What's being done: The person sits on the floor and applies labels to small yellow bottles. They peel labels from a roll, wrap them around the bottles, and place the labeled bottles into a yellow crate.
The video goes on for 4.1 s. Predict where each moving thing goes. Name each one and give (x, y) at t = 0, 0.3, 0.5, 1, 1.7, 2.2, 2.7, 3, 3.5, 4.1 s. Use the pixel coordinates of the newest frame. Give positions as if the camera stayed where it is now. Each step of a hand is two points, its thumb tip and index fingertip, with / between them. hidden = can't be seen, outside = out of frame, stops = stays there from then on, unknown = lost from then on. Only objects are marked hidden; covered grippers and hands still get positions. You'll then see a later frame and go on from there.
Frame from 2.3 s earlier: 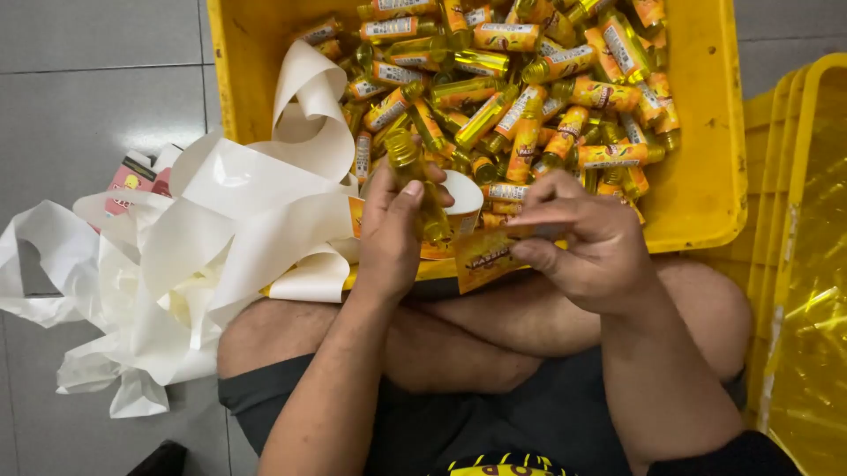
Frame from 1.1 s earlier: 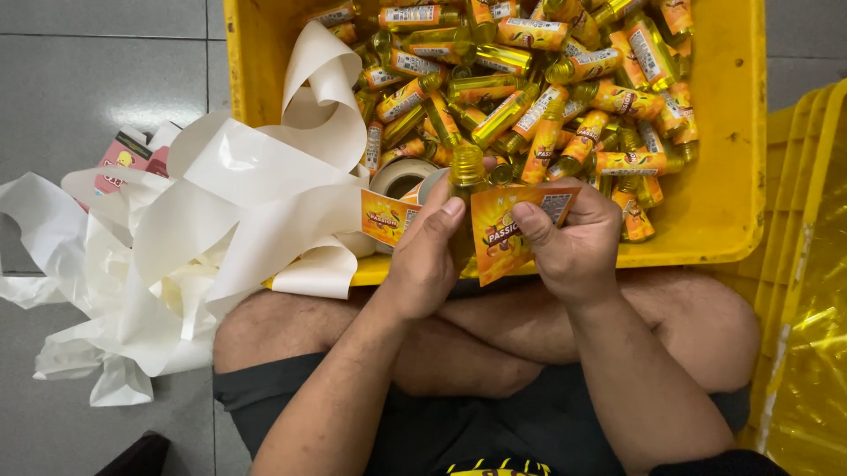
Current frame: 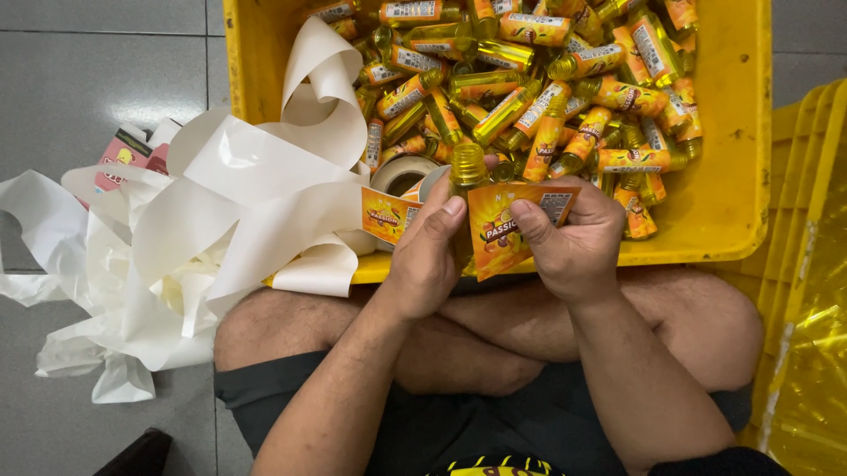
small yellow bottle: (466, 205) (466, 203) (468, 203) (466, 205) (472, 208) (469, 202) (444, 192) (440, 185) (452, 210) (470, 229)
orange Passion label: (516, 226) (515, 226) (515, 226) (512, 225) (518, 220) (512, 220) (495, 218) (494, 207) (494, 228) (499, 243)
left hand: (463, 212)/(488, 155) (462, 213)/(490, 156) (462, 215)/(493, 159) (461, 221)/(499, 159) (514, 285)/(472, 138) (500, 253)/(486, 153) (465, 191)/(464, 157) (444, 164)/(461, 136) (443, 211)/(477, 167) (512, 272)/(497, 195)
right hand: (521, 207)/(523, 210) (520, 207)/(524, 205) (522, 208)/(524, 207) (522, 208)/(520, 202) (552, 191)/(550, 164) (548, 190)/(549, 180) (533, 186)/(537, 192) (533, 186)/(544, 187) (523, 191)/(532, 196) (522, 203)/(529, 204)

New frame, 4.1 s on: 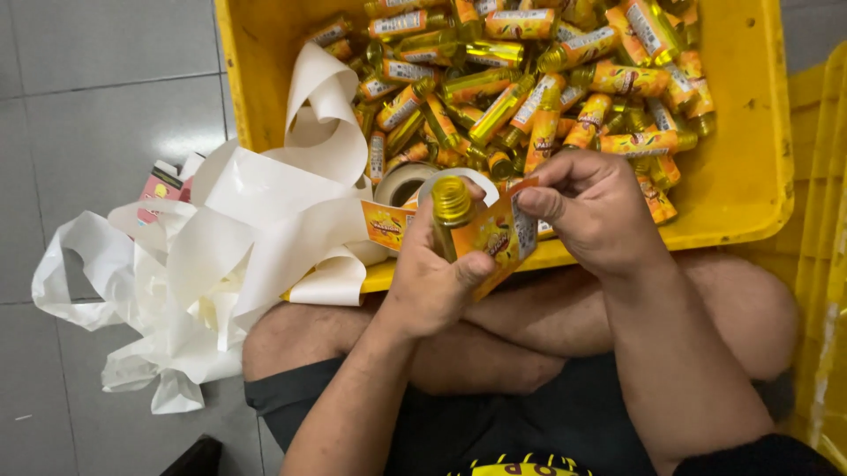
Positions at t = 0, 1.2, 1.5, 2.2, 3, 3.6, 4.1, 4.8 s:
small yellow bottle: (459, 227) (456, 211) (460, 215) (461, 219) (467, 216) (465, 226) (478, 206) (483, 215)
orange Passion label: (496, 238) (489, 223) (484, 228) (483, 231) (478, 228) (471, 236) (486, 221) (493, 227)
left hand: (499, 266)/(487, 191) (446, 230)/(475, 184) (426, 214)/(485, 194) (430, 230)/(456, 190) (415, 198)/(477, 180) (408, 206)/(474, 191) (484, 208)/(463, 171) (478, 233)/(487, 190)
right hand: (521, 196)/(529, 197) (533, 168)/(515, 191) (531, 171)/(521, 189) (530, 174)/(523, 187) (517, 167)/(508, 186) (500, 188)/(492, 202) (513, 177)/(505, 194) (499, 194)/(481, 170)

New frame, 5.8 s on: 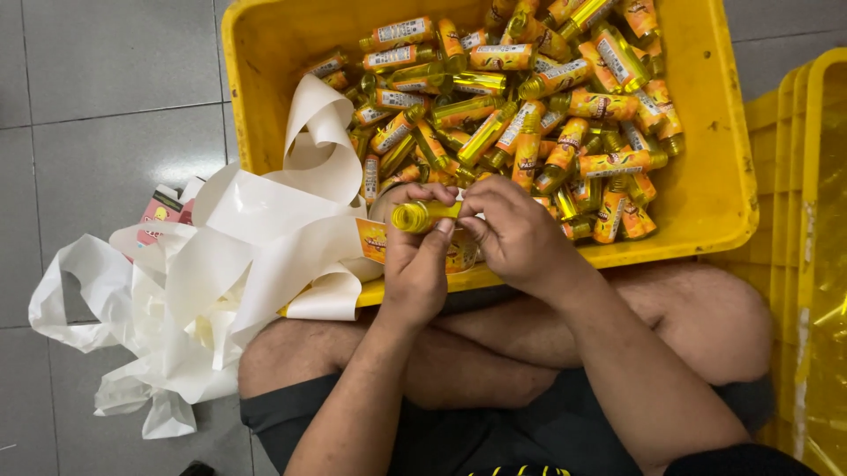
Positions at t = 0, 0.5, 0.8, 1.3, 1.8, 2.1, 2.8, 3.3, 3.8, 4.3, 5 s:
small yellow bottle: (429, 216) (429, 210) (436, 210) (441, 205) (442, 203) (452, 158) (492, 81) stops
orange Passion label: (443, 221) (441, 217) (442, 214) (445, 208) (458, 209) (458, 162) (514, 66) stops
orange Passion label: (373, 241) (373, 241) (373, 241) (373, 241) (373, 241) (392, 239) (435, 236) (430, 246) (451, 237) (522, 190) (750, 336)
orange Passion label: hidden hidden hidden hidden hidden hidden (490, 213) (437, 188) (437, 179) (410, 209) (410, 209)
label roll with white backing strip: (394, 212) (394, 212) (394, 212) (394, 212) (394, 212) (394, 212) (404, 220) (405, 214) (401, 221) (414, 233) (442, 231)
left hand: (447, 223)/(425, 199) (457, 216)/(438, 194) (446, 212)/(435, 189) (444, 206)/(430, 190) (447, 197)/(439, 200) (416, 176)/(394, 139) (379, 242)/(385, 218) (410, 255)/(419, 245) (381, 257)/(405, 236) (343, 220)/(324, 178) (664, 323)/(667, 258)
right hand: (463, 218)/(463, 213) (469, 219)/(473, 230) (462, 225)/(466, 197) (457, 216)/(451, 186) (465, 209)/(456, 175) (483, 204)/(477, 176) (504, 181)/(480, 154) (420, 259)/(422, 236) (453, 210)/(443, 223) (562, 177)/(558, 162) (703, 331)/(694, 315)

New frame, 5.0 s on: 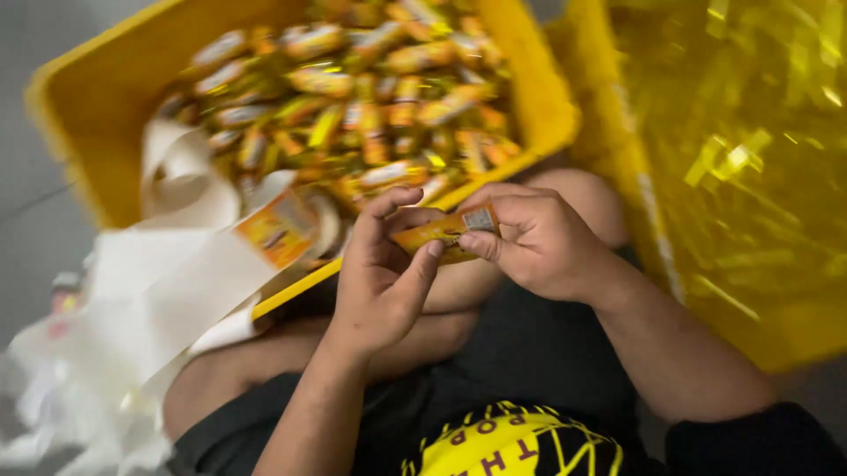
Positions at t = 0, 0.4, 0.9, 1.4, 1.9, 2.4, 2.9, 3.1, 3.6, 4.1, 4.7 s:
small yellow bottle: hidden hidden hidden hidden (443, 160) (154, 223) (184, 221) (189, 223) (205, 216) stops
orange Passion label: (447, 235) (790, 205) (827, 195) outside (657, 145) (197, 220) (244, 216) (242, 219) (231, 226) stops
left hand: (436, 246)/(413, 190) (718, 231)/(731, 193) (678, 253)/(666, 248) (726, 238)/(711, 238) (427, 176)/(434, 116) (143, 248)/(98, 202) (161, 238)/(157, 184) (156, 233)/(168, 180) (178, 229)/(194, 181) stops
right hand: (463, 241)/(457, 230) (787, 215)/(776, 223) (793, 220)/(798, 211) outside (630, 160)/(651, 159) (223, 199)/(239, 213) (267, 198)/(274, 202) (267, 202)/(271, 203) (255, 209)/(266, 211) stops

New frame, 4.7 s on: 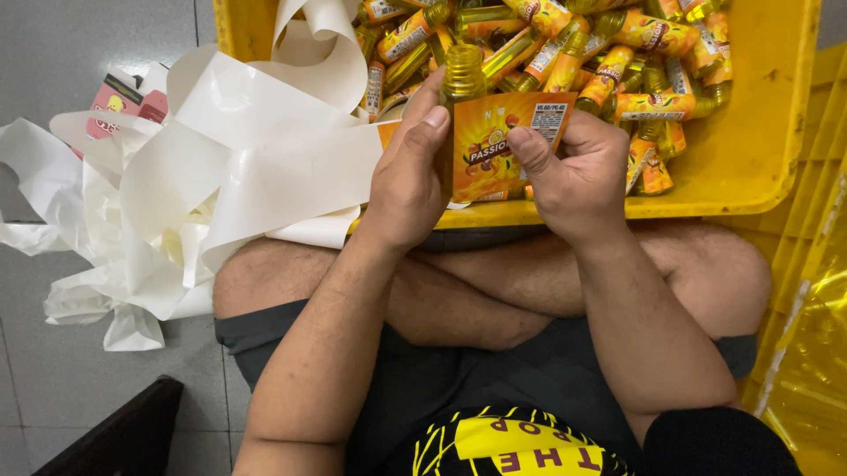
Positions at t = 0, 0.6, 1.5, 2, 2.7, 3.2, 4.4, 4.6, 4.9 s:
small yellow bottle: (461, 116) (454, 116) (446, 130) (469, 125) (489, 149) (484, 145) (447, 136) (438, 136) (478, 82)
orange Passion label: (508, 145) (488, 141) (485, 150) (508, 143) (506, 158) (496, 157) (467, 145) (464, 143) (488, 97)
left hand: (436, 121)/(466, 64) (425, 115)/(465, 58) (374, 99)/(468, 88) (463, 135)/(485, 90) (482, 172)/(509, 125) (476, 160)/(500, 114) (456, 121)/(465, 107) (447, 118)/(444, 114) (472, 131)/(409, 22)
right hand: (516, 135)/(514, 139) (531, 132)/(523, 110) (531, 130)/(532, 138) (558, 110)/(549, 126) (558, 115)/(544, 123) (541, 121)/(529, 132) (461, 188)/(479, 121) (468, 177)/(479, 107) (519, 124)/(521, 82)

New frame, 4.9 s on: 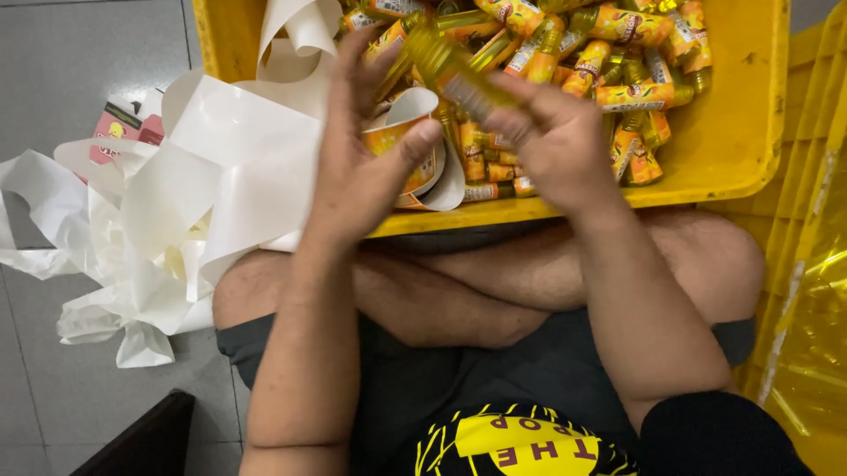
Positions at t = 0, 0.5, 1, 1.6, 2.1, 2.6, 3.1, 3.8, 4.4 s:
small yellow bottle: (461, 82) (425, 47) stops
orange Passion label: (471, 95) (434, 47) stops
small yellow bottle: hidden hidden hidden hidden hidden hidden hidden outside (438, 82)
orange Passion label: (404, 156) (406, 151) (426, 172) (537, 102) (606, 150) outside outside outside (712, 84)
label roll with white backing strip: (421, 165) (410, 164) (406, 145) (417, 162) (409, 145) (403, 130) stops
left hand: (440, 130)/(368, 29) (365, 165)/(364, 148) (404, 167)/(412, 169) (315, 148)/(287, 103) (566, 175)/(550, 69) outside (806, 357)/(806, 336) outside (423, 86)/(410, 27)
right hand: (490, 120)/(491, 78) (434, 164)/(445, 145) (422, 180)/(414, 171) (571, 93)/(563, 82) (571, 232)/(635, 127) outside outside outside (681, 92)/(709, 59)

